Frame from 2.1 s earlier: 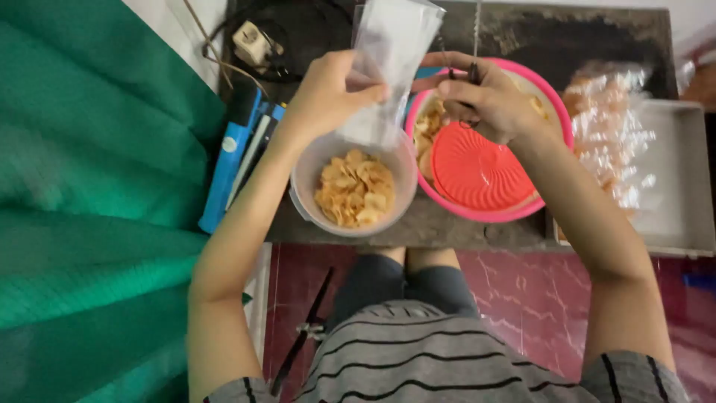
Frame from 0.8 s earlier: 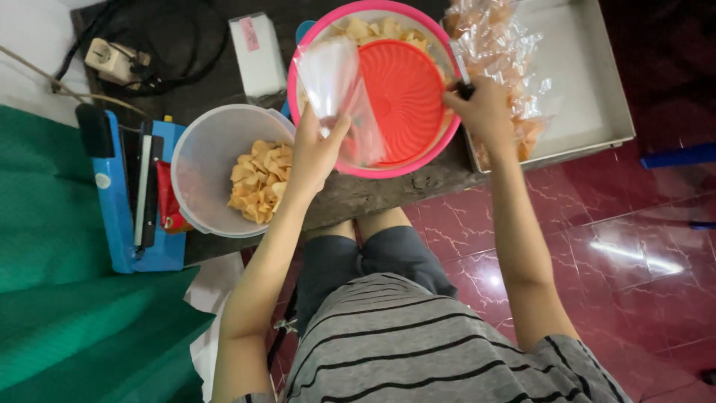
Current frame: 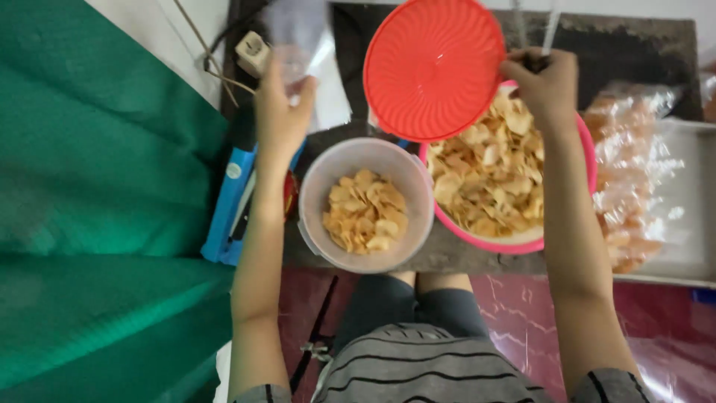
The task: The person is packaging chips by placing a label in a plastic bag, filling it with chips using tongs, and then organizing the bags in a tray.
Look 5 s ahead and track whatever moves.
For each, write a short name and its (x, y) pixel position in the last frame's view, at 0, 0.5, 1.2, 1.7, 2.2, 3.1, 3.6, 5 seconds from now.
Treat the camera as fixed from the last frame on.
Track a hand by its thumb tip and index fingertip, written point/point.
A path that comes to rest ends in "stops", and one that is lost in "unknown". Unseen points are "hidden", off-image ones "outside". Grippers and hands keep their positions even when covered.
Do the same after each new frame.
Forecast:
red round ribbed lid: (434, 67) (371, 97) (358, 119) stops
metal tongs with black handles: (536, 50) (413, 58) (454, 110) (506, 218) (547, 232) (558, 223) (551, 243) (369, 207)
stack of clear plastic bags: (300, 50) (345, 93) (361, 140) (432, 241) (483, 233) (479, 220) (488, 239) (273, 260)
left hand: (309, 79)/(302, 56) (333, 107)/(328, 77) (366, 161)/(353, 124) (433, 246)/(432, 223) (475, 236)/(469, 222) (472, 222)/(467, 190) (472, 241)/(469, 218) (258, 276)/(275, 283)
right hand: (503, 65)/(503, 64) (403, 81)/(411, 79) (425, 123)/(411, 120) (466, 227)/(481, 239) (503, 243)/(516, 224) (528, 222)/(523, 232) (509, 240)/(527, 250) (344, 215)/(357, 218)

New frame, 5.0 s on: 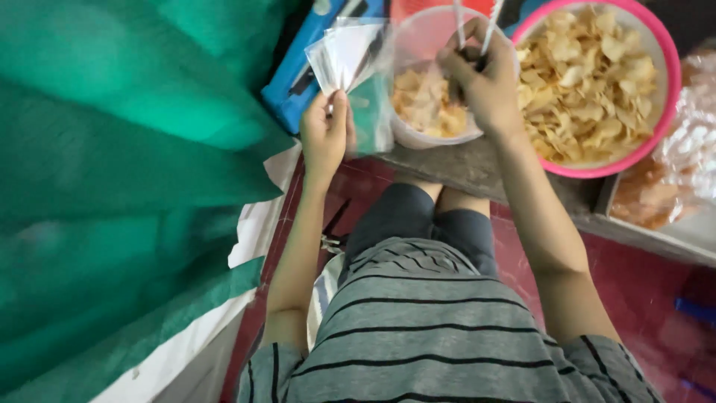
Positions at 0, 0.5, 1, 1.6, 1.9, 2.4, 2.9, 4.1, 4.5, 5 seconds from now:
metal tongs with black handles: (473, 45) (711, 124) (679, 161) (579, 149) (550, 148) (567, 137) (630, 120) (490, 42) (481, 54) (495, 46)
stack of clear plastic bags: (356, 84) (528, 102) (534, 188) (477, 170) (486, 164) (494, 164) (496, 166) (483, 148) stops
single clear plastic bag: hidden hidden (620, 152) (540, 169) (521, 159) (534, 146) (584, 104) (445, 71) (440, 79) (443, 71)
left hand: (339, 94)/(348, 113) (503, 98)/(496, 118) (517, 171)/(509, 175) (465, 152)/(456, 157) (467, 143)/(476, 141) (472, 139)/(484, 125) (495, 175)/(504, 165) (451, 41)/(451, 22) (459, 47)/(458, 40) (453, 46)/(445, 44)
right hand: (440, 53)/(457, 54) (673, 109)/(687, 123) (643, 151)/(659, 159) (559, 156)/(570, 160) (539, 153)/(549, 157) (554, 142)/(558, 142) (602, 109)/(614, 117) (462, 50)/(478, 48) (443, 62)/(456, 64) (447, 63)/(475, 55)

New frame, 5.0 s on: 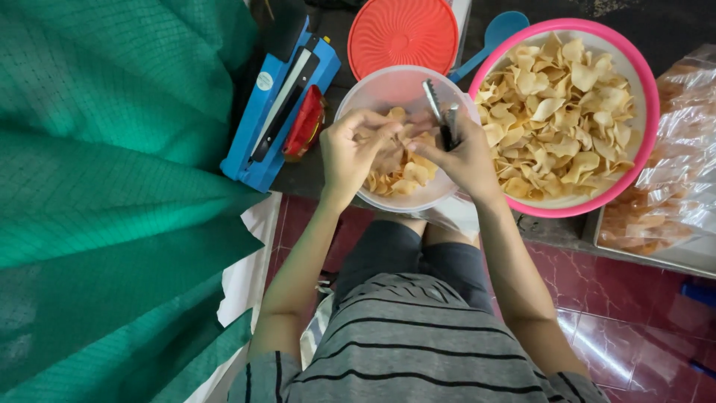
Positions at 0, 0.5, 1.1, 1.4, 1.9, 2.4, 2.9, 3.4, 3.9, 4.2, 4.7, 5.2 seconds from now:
metal tongs with black handles: (444, 123) (442, 139) (469, 119) (460, 110) (473, 113) (486, 128) (466, 144) (467, 152) (472, 152) (461, 150) (418, 146) (427, 151)
single clear plastic bag: (394, 151) (343, 98) (423, 147) (399, 149) (394, 145) (396, 144) (395, 148) (397, 152) (398, 153) (398, 156) stops
left hand: (401, 126)/(392, 124) (332, 96)/(323, 102) (413, 143)/(426, 123) (409, 130)/(405, 114) (406, 134)/(394, 109) (404, 140)/(379, 113) (408, 145)/(386, 119) (411, 150)/(394, 125) (410, 150)/(393, 129) (413, 152)/(400, 132) (418, 157)/(415, 135) (416, 156)/(410, 138)
right hand: (396, 144)/(425, 132) (395, 162)/(405, 137) (421, 144)/(445, 81) (411, 125)/(441, 66) (433, 124)/(442, 99) (479, 137)/(481, 119) (492, 136)/(477, 142) (489, 148)/(489, 151) (494, 147)/(491, 144) (535, 133)/(513, 158) (463, 132)/(462, 159) (439, 159)/(421, 136)

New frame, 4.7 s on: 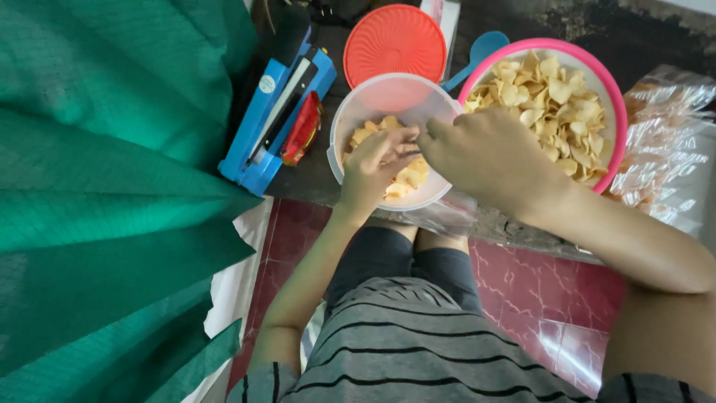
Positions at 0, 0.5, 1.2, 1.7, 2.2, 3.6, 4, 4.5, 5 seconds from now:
metal tongs with black handles: (416, 142) (426, 145) (422, 120) (441, 123) (448, 112) (483, 126) (481, 97) (403, 115) (388, 107)
single clear plastic bag: (396, 153) (393, 155) (394, 144) (406, 140) (406, 141) (395, 136) (379, 127) (372, 117) (371, 121)
left hand: (416, 154)/(413, 133) (414, 153)/(408, 136) (426, 150)/(401, 126) (434, 156)/(406, 108) (420, 143)/(407, 116) (414, 131)/(406, 115) (404, 126)/(392, 109) (398, 120)/(388, 98) (400, 119)/(389, 100)
right hand: (458, 129)/(458, 154) (437, 152)/(420, 131) (413, 134)/(410, 121) (425, 140)/(417, 126) (435, 116)/(432, 102) (476, 152)/(480, 109) (475, 113)/(490, 81) (392, 128)/(400, 115) (382, 123)/(390, 123)

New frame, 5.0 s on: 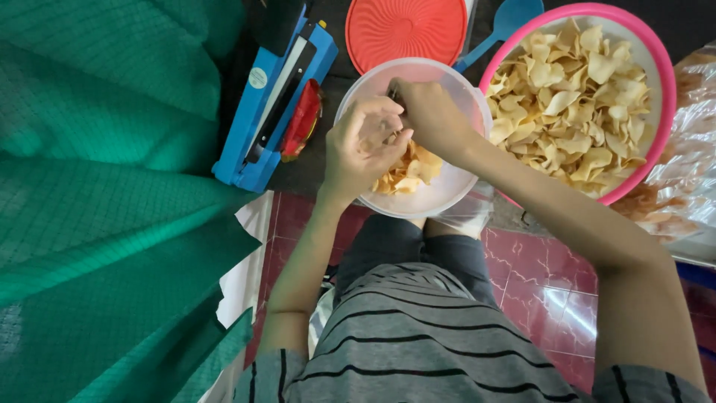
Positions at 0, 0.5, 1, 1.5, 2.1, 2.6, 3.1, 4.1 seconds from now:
metal tongs with black handles: (396, 96) (397, 91) (569, 83) (542, 106) (523, 92) (557, 97) (514, 124) (499, 150)
single clear plastic bag: (378, 133) (377, 136) (389, 144) (397, 160) (387, 159) (388, 150) (386, 153) (384, 160)
curved yellow chip: hidden hidden (448, 85) (425, 118) (441, 89) (463, 80) (434, 99) (425, 104)
left hand: (413, 129)/(400, 109) (408, 134)/(393, 112) (422, 146)/(402, 116) (425, 164)/(419, 132) (393, 133)/(380, 87) (405, 146)/(370, 98) (408, 133)/(361, 97) (412, 137)/(371, 118)
right hand: (389, 114)/(399, 114) (394, 105)/(403, 102) (578, 94)/(612, 70) (567, 119)/(563, 89) (545, 95)/(551, 83) (590, 107)/(600, 91) (545, 136)/(559, 130) (513, 161)/(537, 156)

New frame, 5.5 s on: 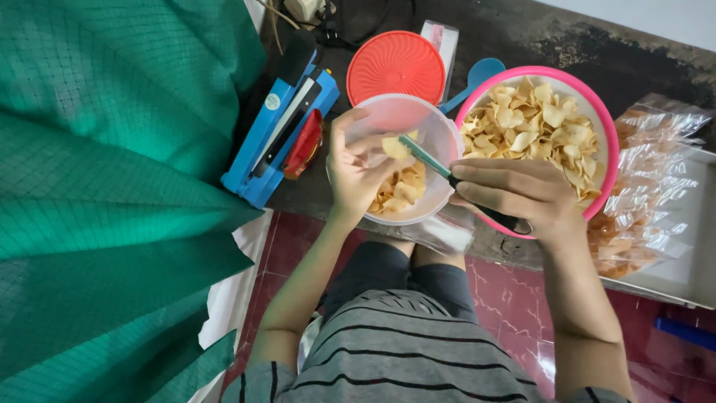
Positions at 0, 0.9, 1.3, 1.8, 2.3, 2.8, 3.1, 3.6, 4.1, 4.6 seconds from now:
metal tongs with black handles: (455, 180) (471, 138) (468, 129) (480, 117) (481, 123) (453, 165) (459, 170) (460, 175) (464, 173) (476, 158)
curved yellow chip: (397, 146) (393, 145) (396, 141) (405, 136) (400, 138) (398, 129) (404, 132) (406, 141) (415, 147) (416, 150)
left hand: (415, 157)/(365, 105) (406, 151)/(370, 107) (409, 150)/(377, 105) (405, 146)/(378, 105) (404, 150)/(373, 107) (406, 141)/(368, 97) (405, 142)/(369, 97) (411, 153)/(375, 106) (425, 169)/(391, 122) (418, 158)/(383, 116)
right hand: (451, 189)/(456, 195) (467, 163)/(480, 134) (463, 148)/(475, 123) (474, 122)/(486, 107) (477, 141)/(492, 114) (448, 175)/(453, 172) (455, 178)/(461, 178) (464, 195)/(465, 184) (497, 206)/(466, 180) (477, 185)/(476, 160)

